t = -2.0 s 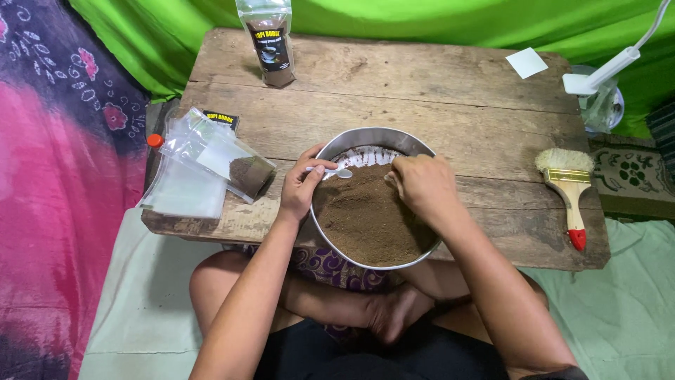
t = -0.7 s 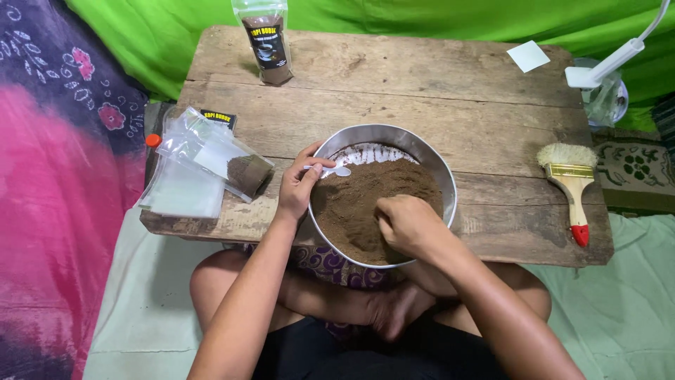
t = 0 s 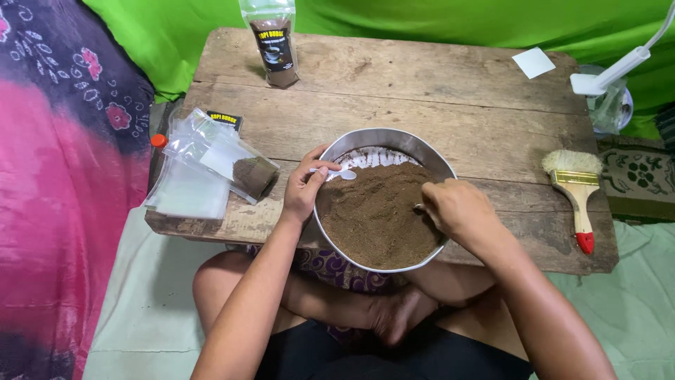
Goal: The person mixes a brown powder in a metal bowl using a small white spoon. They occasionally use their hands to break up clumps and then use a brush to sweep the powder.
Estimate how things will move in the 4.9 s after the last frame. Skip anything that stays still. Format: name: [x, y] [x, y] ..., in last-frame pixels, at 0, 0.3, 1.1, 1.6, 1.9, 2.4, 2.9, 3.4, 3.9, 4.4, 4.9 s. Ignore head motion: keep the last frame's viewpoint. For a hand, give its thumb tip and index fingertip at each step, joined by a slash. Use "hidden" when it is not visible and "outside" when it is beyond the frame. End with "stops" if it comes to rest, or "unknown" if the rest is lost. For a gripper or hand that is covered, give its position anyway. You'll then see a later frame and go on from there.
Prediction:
small white spoon: [339, 173] [341, 173] [340, 173] [341, 174] [332, 172] hidden hidden hidden hidden [370, 208] [347, 192]
small white spoon: [420, 208] hidden hidden hidden [415, 205] [426, 211] [425, 209] [429, 207] [426, 209] [424, 202] [412, 222]
left hand: [325, 167]/[339, 166] [325, 168]/[339, 165] [327, 168]/[340, 166] [326, 169]/[340, 167] [322, 169]/[333, 163] [382, 236]/[380, 238] [396, 227]/[393, 228] [387, 194]/[393, 190] [378, 231]/[374, 234] [367, 215]/[373, 210] [344, 194]/[352, 189]
right hand: [428, 203]/[432, 203] [439, 203]/[444, 212] [398, 215]/[404, 216] [389, 221]/[390, 222] [419, 206]/[418, 198] [415, 211]/[411, 207] [418, 208]/[415, 207] [420, 206]/[417, 204] [421, 207]/[417, 206] [420, 202]/[418, 202] [380, 225]/[377, 221]

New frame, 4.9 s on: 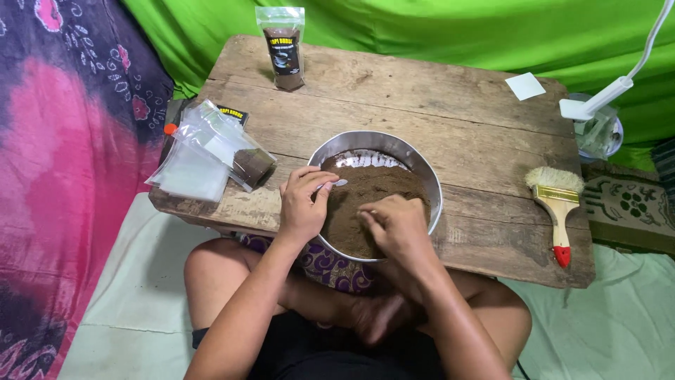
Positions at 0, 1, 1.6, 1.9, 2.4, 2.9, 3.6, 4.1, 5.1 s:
small white spoon: [333, 184] [349, 244] [352, 217] stops
small white spoon: [391, 215] [362, 253] [385, 220] stops
wooden paintbrush with red tip: [557, 208] [557, 208] [557, 208] [557, 211] [593, 256] [634, 306] [613, 335] [636, 318] [557, 305]
left hand: [330, 185]/[338, 181] [347, 241]/[347, 243] [360, 221]/[365, 188] [427, 245]/[436, 241] [539, 246]/[527, 222] [553, 272]/[550, 260] [502, 244]/[531, 244] [515, 285]/[542, 271] [518, 317]/[538, 287]
right hand: [361, 216]/[358, 212] [371, 259]/[367, 257] [404, 221]/[398, 198] [542, 237]/[564, 220] [627, 301]/[659, 295] [633, 295]/[664, 283] [594, 318]/[591, 311] [612, 309]/[627, 311] [522, 309]/[529, 292]

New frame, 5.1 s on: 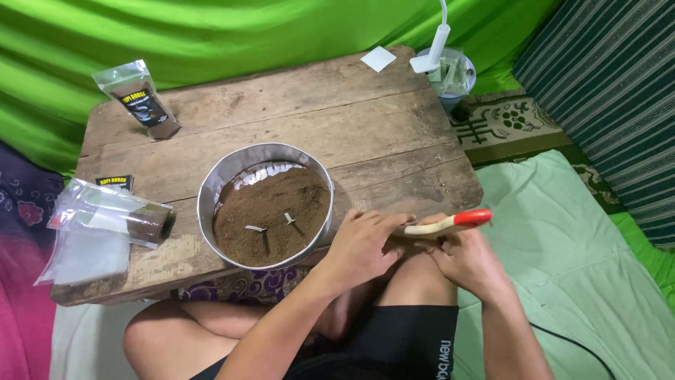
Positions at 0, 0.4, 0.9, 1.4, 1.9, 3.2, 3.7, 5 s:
small white spoon: [289, 218] [289, 218] [289, 218] [289, 218] [289, 218] [289, 218] [289, 215] [302, 214]
wooden paintbrush with red tip: [430, 228] [403, 208] [343, 180] [358, 218] [393, 233] [417, 153] stops
left hand: [406, 252]/[409, 220] [401, 216]/[398, 207] [361, 189]/[340, 194] [371, 231]/[368, 210] [320, 276]/[317, 260] [254, 229]/[254, 227] [249, 234]/[250, 234] [225, 242]/[228, 236]
right hand: [414, 243]/[413, 227] [409, 216]/[400, 198] [403, 250]/[381, 215] [401, 231]/[413, 190] [399, 234]/[401, 221] [316, 206]/[306, 184] [289, 214]/[289, 211] [303, 215]/[301, 214]

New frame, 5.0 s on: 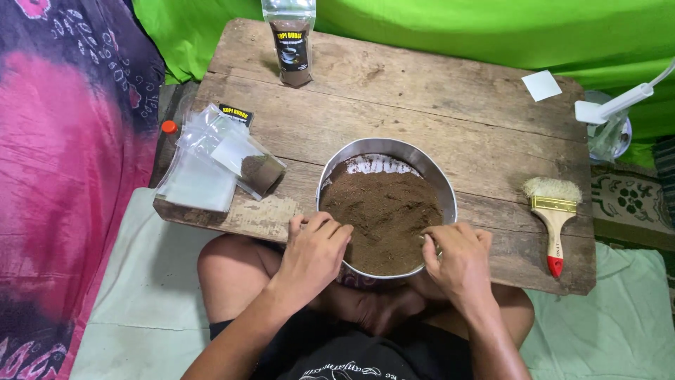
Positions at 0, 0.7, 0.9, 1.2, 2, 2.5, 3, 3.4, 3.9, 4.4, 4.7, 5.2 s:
small white spoon: [425, 236] [379, 251] [387, 246] [374, 220] [401, 240] [399, 231] hidden hidden hidden hidden hidden hidden
left hand: [348, 237]/[351, 231] [370, 242]/[366, 247] [364, 233]/[362, 235] [353, 211]/[357, 206] [366, 243]/[362, 243] [359, 227]/[359, 230] [350, 212]/[353, 208] [332, 196]/[334, 192] [333, 196]/[335, 192] [359, 228]/[358, 230] [374, 240]/[370, 241] [360, 234]/[358, 237]
right hand: [426, 238]/[423, 235] [396, 258]/[390, 256] [403, 256]/[394, 253] [386, 236]/[385, 236] [395, 245]/[395, 243] [405, 231]/[401, 226] [395, 243]/[389, 239] [381, 221]/[381, 225] [403, 229]/[404, 236] [414, 227]/[412, 226] [401, 237]/[402, 237] [398, 244]/[399, 242]

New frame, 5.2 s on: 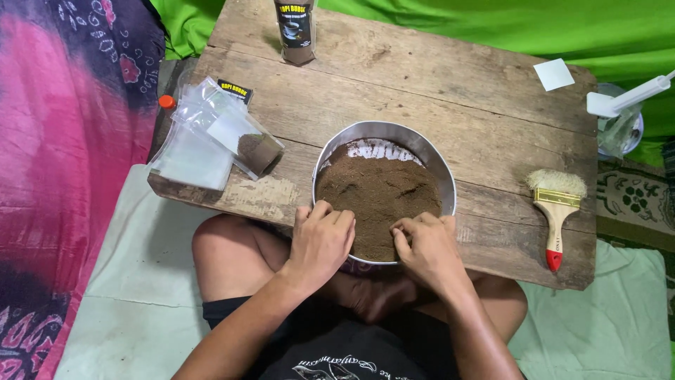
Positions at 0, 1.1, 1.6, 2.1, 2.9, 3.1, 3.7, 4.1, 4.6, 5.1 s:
small white spoon: hidden hidden hidden hidden hidden hidden [340, 178] [342, 181] [341, 181] [355, 216]
small white spoon: hidden [407, 208] [391, 211] [375, 214] [381, 254] [371, 249] [341, 234] [408, 205] hidden hidden
left hand: [352, 221]/[350, 224] [371, 230]/[365, 232] [353, 190]/[354, 186] [362, 209]/[360, 216] [369, 249]/[358, 254] [367, 223]/[355, 231] [339, 179]/[342, 177] [338, 182]/[341, 180] [337, 180]/[341, 180] [360, 208]/[355, 210]
right hand: [391, 233]/[392, 231] [413, 208]/[406, 206] [427, 214]/[423, 214] [384, 225]/[377, 227] [393, 258]/[391, 258] [418, 228]/[414, 230] [354, 240]/[355, 248] [418, 210]/[408, 209] [421, 210]/[424, 212] [418, 198]/[419, 197]

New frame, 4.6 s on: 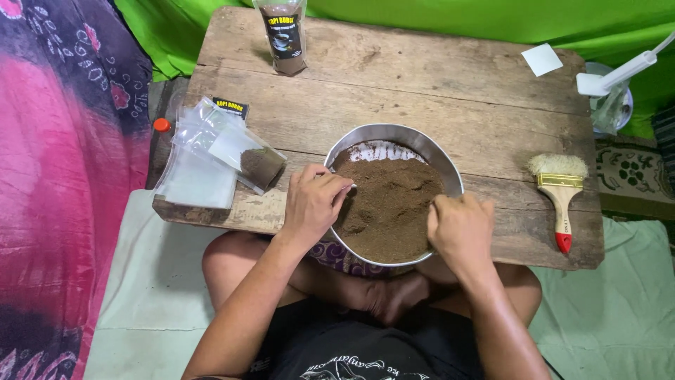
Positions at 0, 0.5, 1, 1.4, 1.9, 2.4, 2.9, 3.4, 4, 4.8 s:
small white spoon: [350, 187] [367, 220] [371, 212] [352, 194] hidden hidden hidden hidden [370, 200] [371, 199]
small white spoon: hidden hidden hidden [391, 195] [414, 204] [418, 203] [419, 203] [430, 198] [392, 238] [433, 205]
left hand: [347, 187]/[350, 186] [371, 213]/[366, 215] [376, 208]/[370, 209] [354, 191]/[351, 193] [394, 213]/[390, 216] [393, 212]/[391, 214] [407, 217]/[406, 218] [378, 227]/[373, 228] [367, 194]/[370, 193] [367, 194]/[370, 193]
right hand: [431, 208]/[435, 210] [426, 196]/[428, 195] [404, 212]/[400, 212] [395, 206]/[389, 202] [421, 206]/[414, 203] [426, 204]/[419, 202] [425, 202]/[419, 201] [436, 201]/[432, 198] [403, 239]/[396, 234] [441, 212]/[437, 209]

